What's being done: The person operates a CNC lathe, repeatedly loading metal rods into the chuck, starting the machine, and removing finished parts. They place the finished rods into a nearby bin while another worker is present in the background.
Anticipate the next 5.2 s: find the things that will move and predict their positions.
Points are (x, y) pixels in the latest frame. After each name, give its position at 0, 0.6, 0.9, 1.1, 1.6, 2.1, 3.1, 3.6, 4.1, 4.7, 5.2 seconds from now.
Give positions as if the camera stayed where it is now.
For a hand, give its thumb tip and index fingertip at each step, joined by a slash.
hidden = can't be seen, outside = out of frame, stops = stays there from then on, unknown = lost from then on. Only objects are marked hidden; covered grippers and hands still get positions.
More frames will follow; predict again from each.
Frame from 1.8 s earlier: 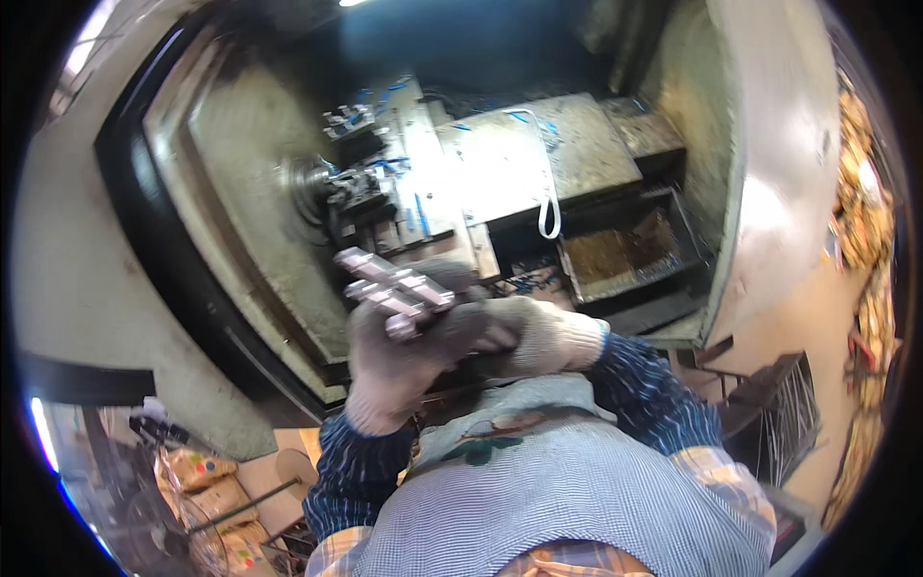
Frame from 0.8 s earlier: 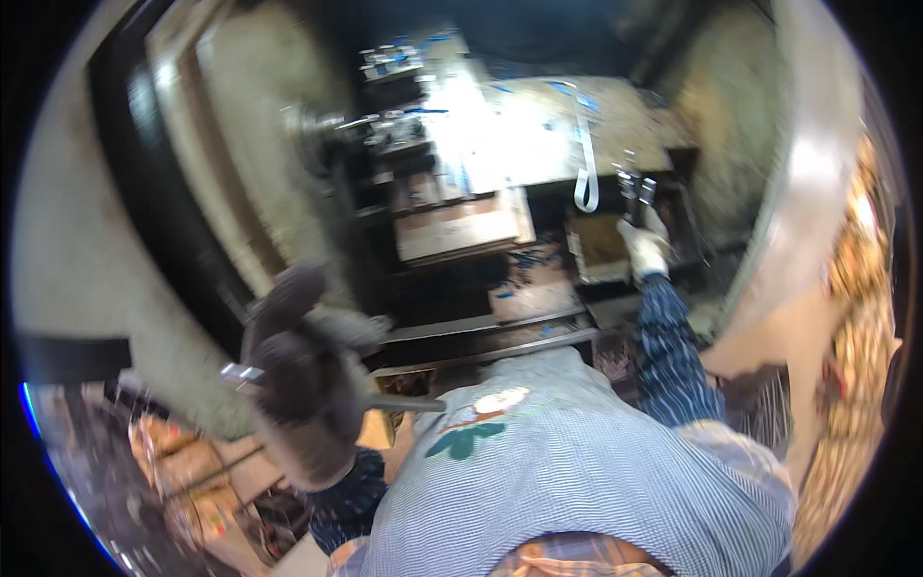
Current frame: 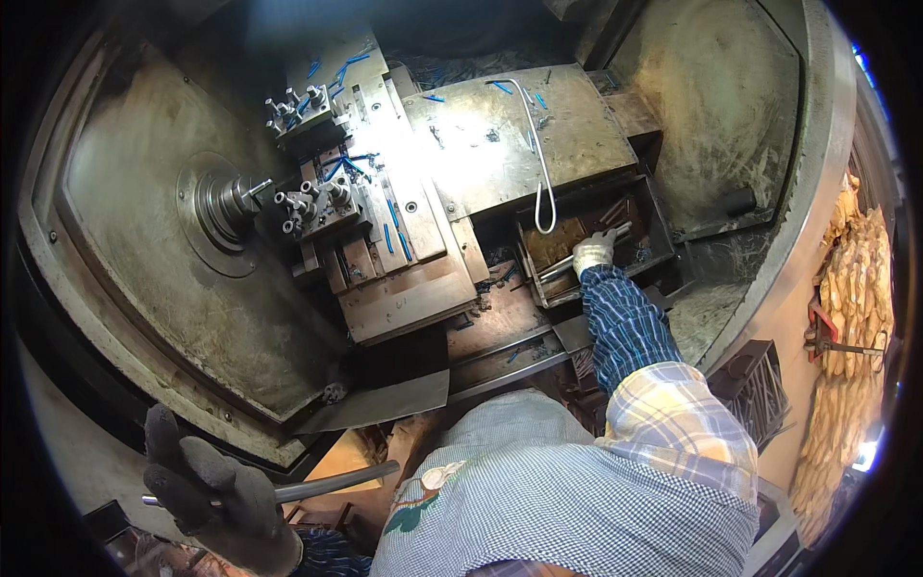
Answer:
steel rod: (281, 493) (322, 369) (486, 242) (533, 240) (569, 278) (501, 247) (310, 165) (294, 170) (323, 158) stops
steel rod: (257, 190) (257, 190) (257, 190) (265, 179) (282, 157) (326, 154) (233, 570) (188, 561) (199, 571) (204, 564) (197, 555)
left hand: (166, 463)/(153, 409) (182, 300)/(250, 226) (405, 129)/(419, 113) (287, 128)/(279, 123) (303, 168)/(314, 154) (422, 123)/(431, 109) outside/(179, 568) (163, 545)/(145, 529) (168, 552)/(159, 546) (173, 558)/(158, 537) (175, 540)/(158, 528)
right hand: (583, 257)/(586, 253) (562, 229)/(562, 208) (510, 305)/(501, 292) (542, 310)/(534, 302) (579, 340)/(575, 330) (526, 307)/(528, 303) (339, 159)/(348, 150) (320, 157)/(330, 147) (371, 136)/(384, 134) (374, 139)/(384, 127) (366, 141)/(388, 141)

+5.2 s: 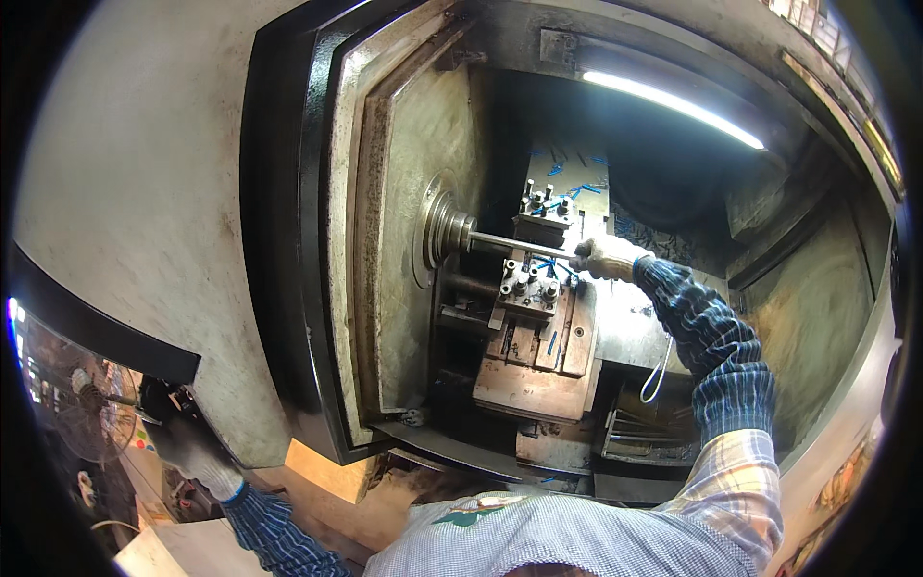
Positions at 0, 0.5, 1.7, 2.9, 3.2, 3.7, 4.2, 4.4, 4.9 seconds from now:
steel rod: (526, 247) (529, 249) (511, 247) (517, 249) (511, 249) (509, 246) (502, 245) (521, 240) (521, 246)
steel rod: (156, 424) hidden (179, 423) hidden hidden hidden hidden hidden hidden
left hand: (158, 402)/(147, 378) (149, 417)/(144, 393) (169, 396)/(165, 376) (161, 412)/(154, 391) (156, 425)/(152, 407) (160, 410)/(153, 401) (167, 385)/(160, 358) (191, 382)/(174, 366) (220, 393)/(185, 382)
right hand: (570, 261)/(581, 270) (573, 265)/(585, 266) (533, 255)/(545, 245) (547, 262)/(567, 264) (538, 255)/(555, 267) (534, 256)/(551, 255) (537, 256)/(546, 254) (554, 253)/(561, 239) (548, 264)/(566, 232)

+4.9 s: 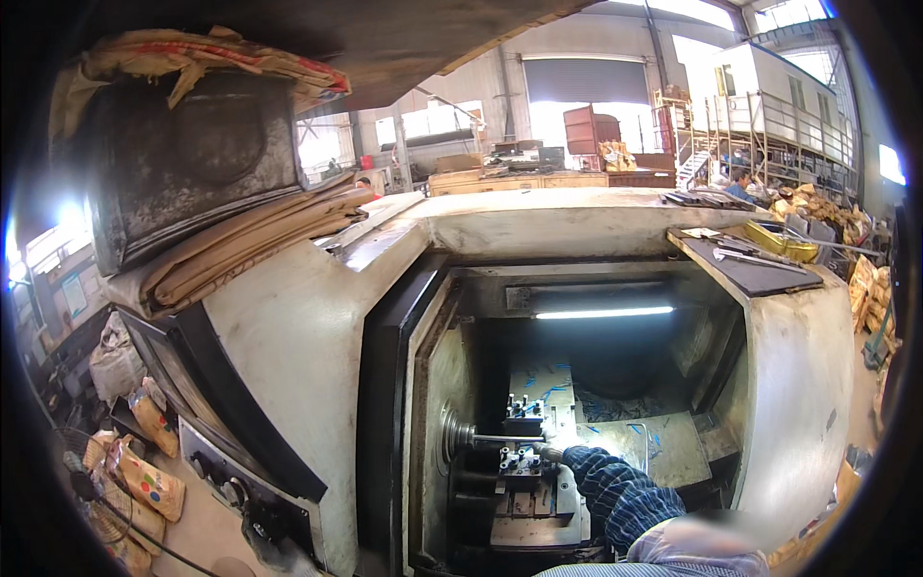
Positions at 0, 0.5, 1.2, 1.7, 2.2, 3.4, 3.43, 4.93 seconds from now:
steel rod: hidden hidden (305, 531) (304, 543) (306, 542) (287, 571) (296, 576) (284, 575)
left hand: (281, 532)/(248, 517) (281, 533)/(252, 507) (303, 531)/(268, 502) (326, 533)/(280, 500) (307, 533)/(268, 508) (286, 547)/(270, 530) (293, 549)/(278, 533) (281, 550)/(266, 534)
right hand: (533, 447)/(544, 422) (536, 437)/(549, 421) (562, 423)/(560, 414) (578, 448)/(587, 448) (582, 429)/(580, 421) (523, 438)/(538, 434) (525, 438)/(540, 434) (547, 439)/(555, 429)

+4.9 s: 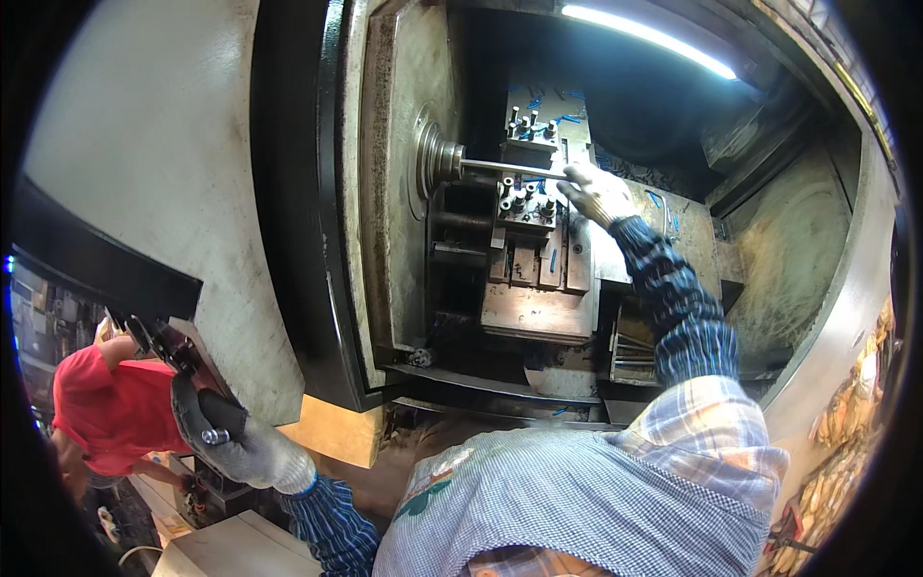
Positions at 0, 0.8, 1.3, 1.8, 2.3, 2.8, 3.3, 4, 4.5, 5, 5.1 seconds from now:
steel rod: (224, 437) (368, 480) (537, 431) (594, 519) (595, 556) stops
left hand: (205, 403)/(182, 385) (306, 474)/(327, 406) (556, 415)/(592, 383) (608, 541)/(624, 506) (564, 465)/(576, 434) (553, 453)/(563, 433) (544, 455)/(552, 435) (429, 446)/(405, 415) (321, 431)/(274, 420) stops
right hand: (562, 182)/(571, 172) (576, 373)/(593, 347) (542, 464)/(547, 437) (578, 512)/(586, 501) (595, 552)/(600, 546) (582, 547)/(603, 539) (604, 554)/(601, 554) (624, 429)/(632, 415) (592, 390)/(601, 378) (596, 399)/(607, 391) (596, 403)/(607, 395)

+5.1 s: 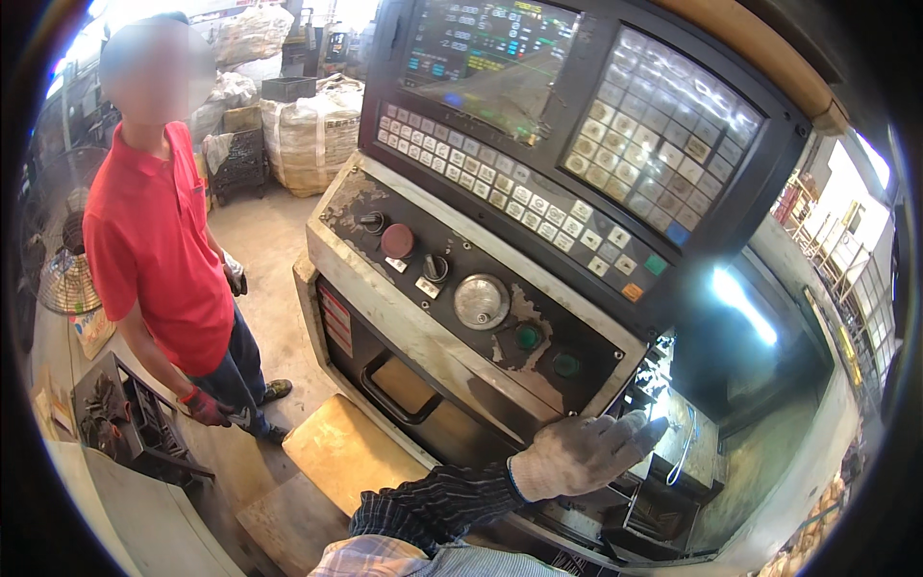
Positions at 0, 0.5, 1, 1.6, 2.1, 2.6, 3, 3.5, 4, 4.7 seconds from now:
left hand: (634, 444)/(659, 420) (610, 449)/(649, 428) (608, 416)/(625, 404) (597, 399)/(588, 335) (563, 387)/(581, 360) (559, 393)/(574, 363) (562, 407)/(554, 376) (551, 416)/(561, 401) (572, 414)/(582, 395) (552, 423)/(539, 390)
right hand: (624, 530)/(630, 528) outside outside outside outside (655, 416)/(659, 409) (640, 368)/(642, 369) (641, 376)/(650, 371) stops

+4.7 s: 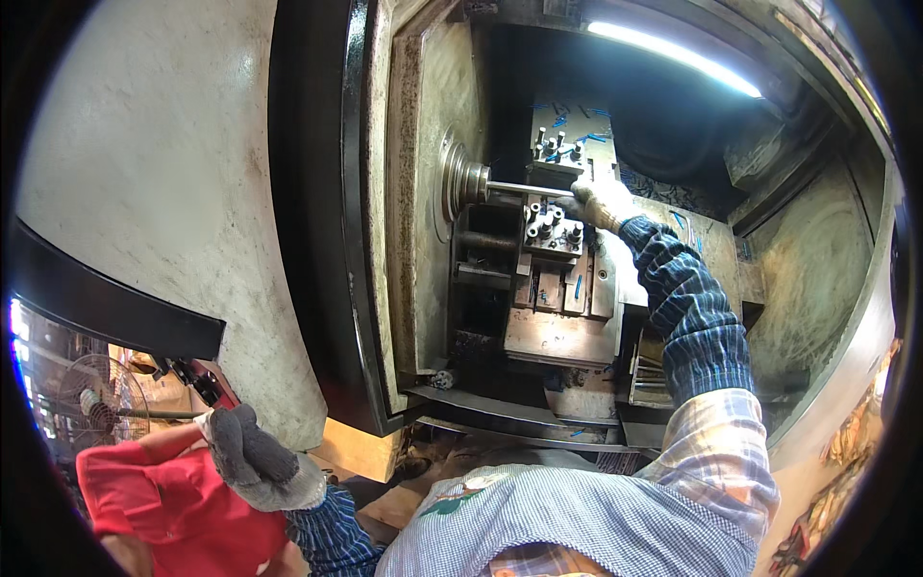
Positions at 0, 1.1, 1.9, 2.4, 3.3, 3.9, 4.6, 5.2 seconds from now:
steel rod: (537, 190) (575, 207) (575, 207) hidden hidden hidden hidden hidden
steel rod: (603, 573) (603, 573) (603, 573) (608, 573) (682, 561) (698, 541) hidden hidden
steel rod: hidden hidden outside (585, 574) (589, 573) (666, 545) hidden hidden
left hand: (247, 444)/(221, 416) (228, 410)/(202, 381) (682, 546)/(708, 541) (602, 570)/(619, 560) (671, 571)/(662, 568) (679, 548)/(672, 548) (644, 503)/(639, 497) outside
right hand: (563, 204)/(580, 201) (640, 325)/(658, 300) outside outside outside outside outside outside

